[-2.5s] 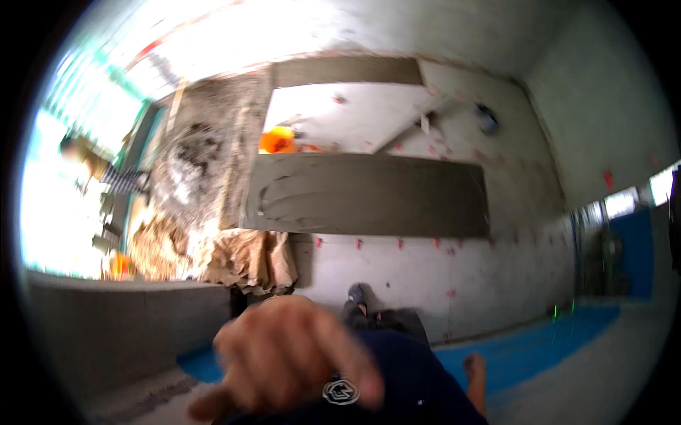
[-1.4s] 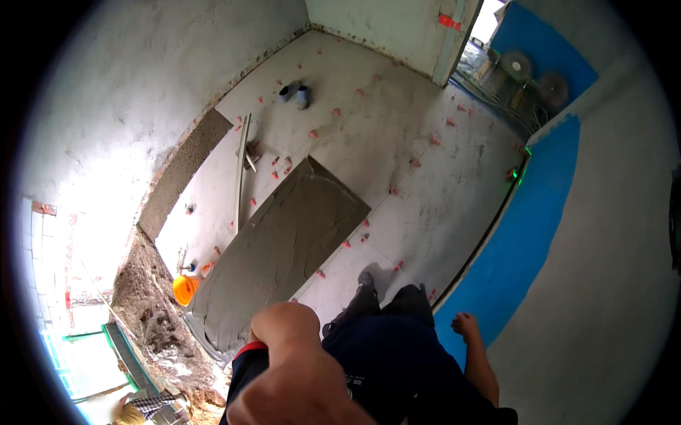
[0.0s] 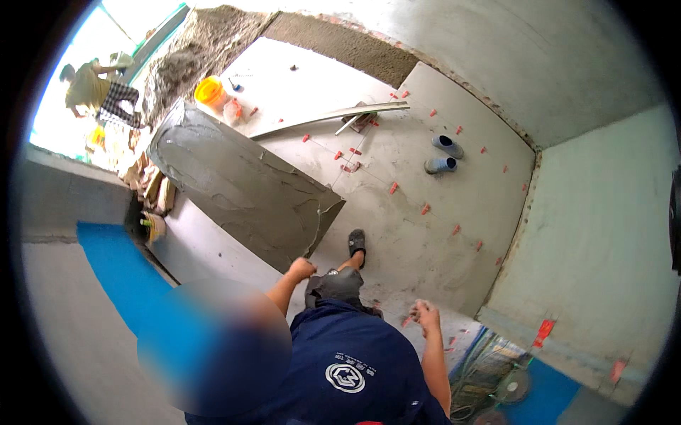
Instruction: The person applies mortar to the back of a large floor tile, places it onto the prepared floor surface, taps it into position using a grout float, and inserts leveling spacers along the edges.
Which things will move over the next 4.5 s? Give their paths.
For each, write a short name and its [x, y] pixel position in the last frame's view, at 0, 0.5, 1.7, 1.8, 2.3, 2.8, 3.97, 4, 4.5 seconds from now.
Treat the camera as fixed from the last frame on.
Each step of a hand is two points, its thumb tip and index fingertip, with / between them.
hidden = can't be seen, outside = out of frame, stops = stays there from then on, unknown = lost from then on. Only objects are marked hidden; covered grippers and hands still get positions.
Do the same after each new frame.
large grey floor tile: [239, 191] [239, 191] [239, 191] [253, 195] [248, 191] [245, 203] [234, 208] [234, 209] [232, 231]
left hand: [315, 267]/[310, 271] [317, 233]/[314, 241] [285, 277]/[296, 285] [282, 284]/[296, 286] [273, 280]/[286, 284] [250, 291]/[260, 297] [268, 295]/[274, 296] [267, 295]/[274, 296] [243, 315]/[246, 317]
right hand: [419, 300]/[414, 302] [455, 256]/[452, 261] [359, 185]/[366, 187] [347, 193]/[356, 198] [346, 197]/[351, 205] [322, 224]/[332, 230] [323, 224]/[326, 229] [322, 224]/[325, 229] [312, 242]/[312, 250]

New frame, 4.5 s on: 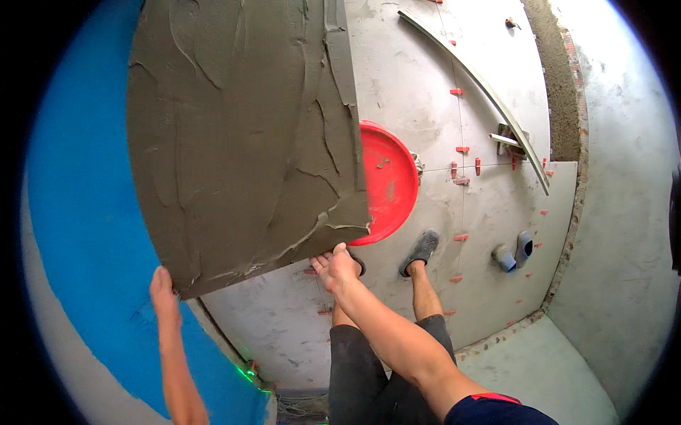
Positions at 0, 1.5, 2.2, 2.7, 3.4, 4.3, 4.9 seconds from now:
large grey floor tile: [247, 106] [529, 119] [547, 123] [497, 120] [543, 100] [645, 133] [607, 129]
left hand: [163, 268]/[167, 260] [487, 365]/[437, 295] [325, 171]/[330, 189] [317, 176]/[310, 189] [408, 191]/[380, 206] [559, 173]/[555, 172] [556, 150]/[552, 151]
right hand: [343, 240]/[328, 240] [394, 342]/[414, 318] [457, 286]/[449, 286] [483, 239]/[469, 238] [548, 219]/[532, 213] [592, 182]/[587, 183] [575, 157]/[570, 158]

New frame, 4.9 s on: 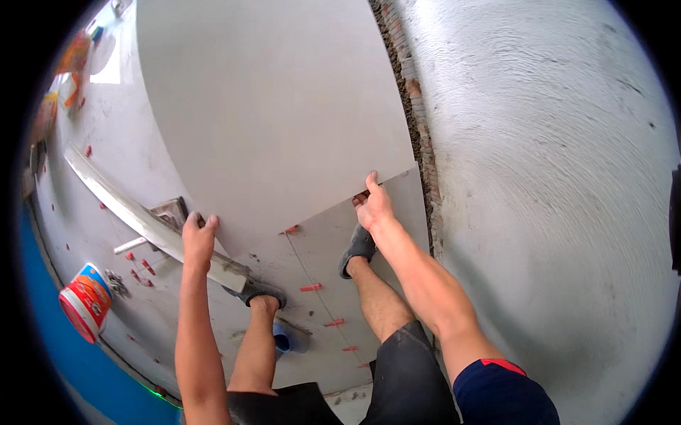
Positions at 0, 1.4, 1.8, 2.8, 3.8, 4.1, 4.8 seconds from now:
large grey floor tile: [271, 85] [312, 40] [309, 61] [314, 63] [322, 87] [308, 92] [327, 42]
left hand: [214, 217]/[211, 220] [270, 166]/[265, 169] [277, 171]/[277, 178] [266, 172]/[256, 174] [277, 200]/[261, 206] [273, 202]/[257, 207] [284, 198]/[276, 202]
right hand: [375, 171]/[366, 175] [403, 158]/[396, 159] [408, 157]/[401, 160] [408, 155]/[399, 159] [392, 159]/[390, 161] [381, 164]/[382, 166] [396, 163]/[394, 161]

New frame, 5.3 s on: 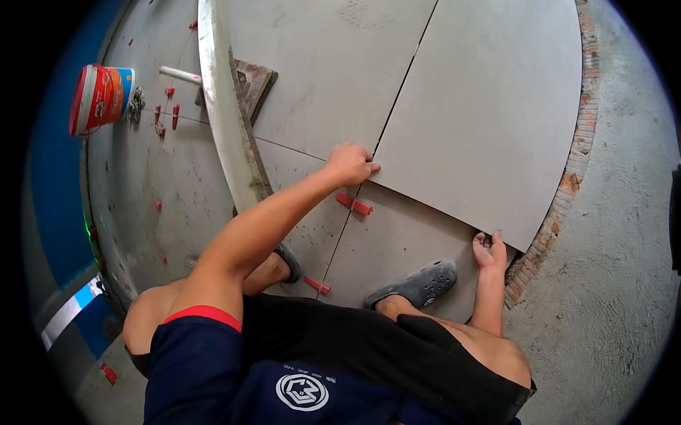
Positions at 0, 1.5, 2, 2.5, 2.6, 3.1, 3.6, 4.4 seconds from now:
large grey floor tile: [495, 85] [520, 62] stops
long aluminium straightedge: [223, 101] [223, 101] [219, 13] hidden hidden outside outside outside
left hand: [377, 166]/[364, 167] [230, 115]/[230, 127] [250, 61]/[260, 68] outside outside unknown
right hand: [500, 229]/[494, 226] [484, 274]/[490, 267] [451, 369]/[518, 312] unknown

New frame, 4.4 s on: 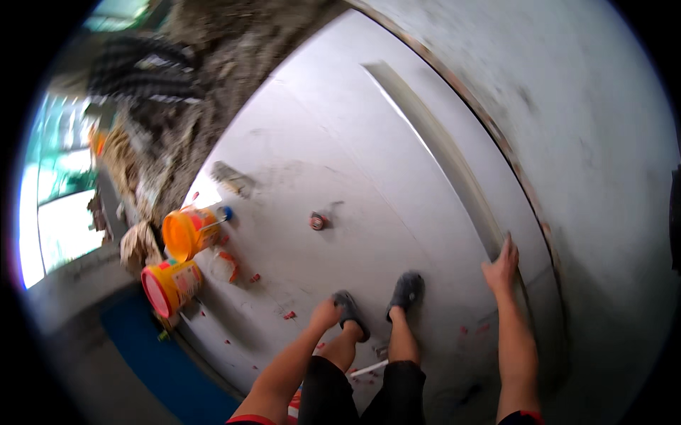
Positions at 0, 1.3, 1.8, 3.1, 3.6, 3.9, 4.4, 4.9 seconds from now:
long aluminium straightedge: [468, 197] [480, 363] [488, 356] [488, 356] [488, 356] [488, 356] hidden hidden
grout float with white handle: [372, 368] [372, 368] [372, 368] [535, 263] [543, 266] [533, 258] [512, 252] [521, 209]
left hand: [341, 307]/[335, 303] [467, 232]/[485, 218] [455, 208]/[479, 193] unknown
right hand: [487, 261]/[510, 232] [421, 366]/[427, 382] [377, 370]/[373, 373] [521, 280]/[510, 280] [521, 285]/[509, 284] [523, 274]/[507, 277] [500, 266]/[492, 267] [524, 261]/[510, 270]

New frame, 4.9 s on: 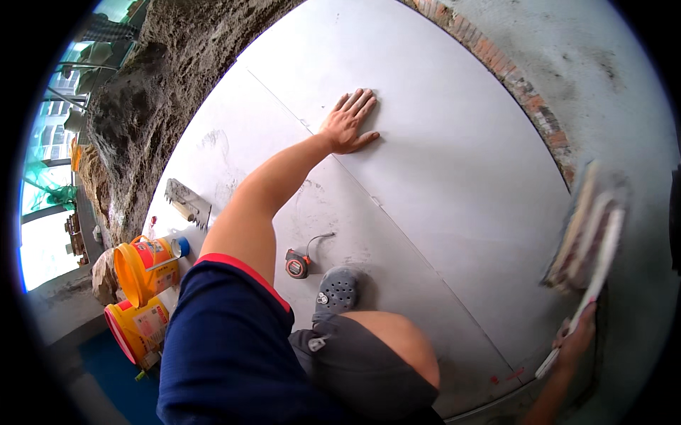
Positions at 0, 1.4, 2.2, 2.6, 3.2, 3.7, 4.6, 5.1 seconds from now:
grout float with white handle: [585, 234] [456, 99] [393, 15] [376, 39] [299, 21] [274, 17] [343, 12] [332, 10]
left hand: [375, 133]/[371, 97] [363, 126]/[344, 100] [364, 128]/[334, 106] [367, 120]/[337, 98] unknown
right hand: [589, 305]/[567, 313] [513, 127]/[508, 159] [452, 26]/[448, 64] [403, 39]/[413, 67] [336, 5]/[353, 31] [309, 2]/[324, 29] [368, 5]/[379, 31] [365, 5]/[378, 29]

